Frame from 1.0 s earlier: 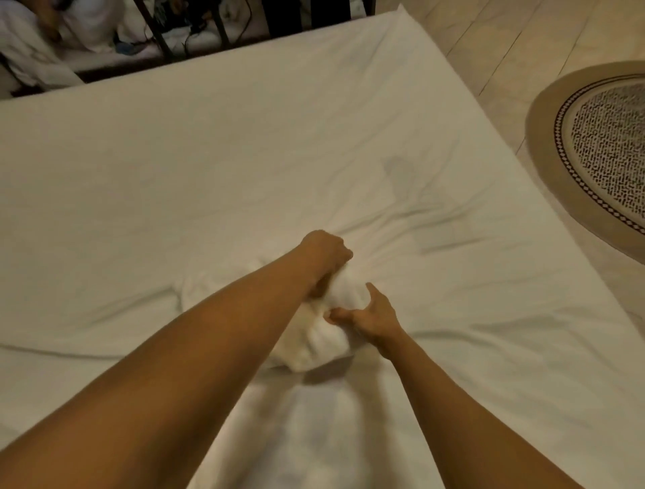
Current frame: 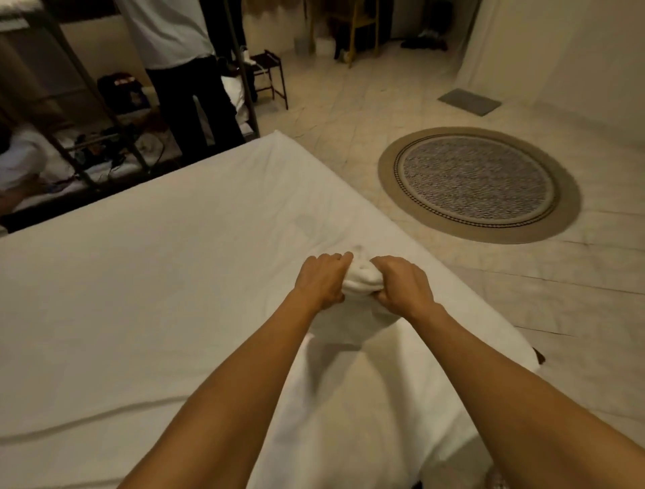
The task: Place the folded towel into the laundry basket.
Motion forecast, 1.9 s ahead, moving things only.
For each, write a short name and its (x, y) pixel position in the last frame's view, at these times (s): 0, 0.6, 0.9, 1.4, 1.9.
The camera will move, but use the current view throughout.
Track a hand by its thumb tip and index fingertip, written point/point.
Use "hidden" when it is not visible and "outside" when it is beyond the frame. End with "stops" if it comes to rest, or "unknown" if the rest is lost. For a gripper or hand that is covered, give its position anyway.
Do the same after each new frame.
folded white towel: (357, 295) (608, 343) outside outside outside
left hand: (342, 292)/(346, 263) (583, 327)/(598, 301) outside outside outside
right hand: (379, 288)/(374, 279) (640, 346)/(639, 328) outside outside outside

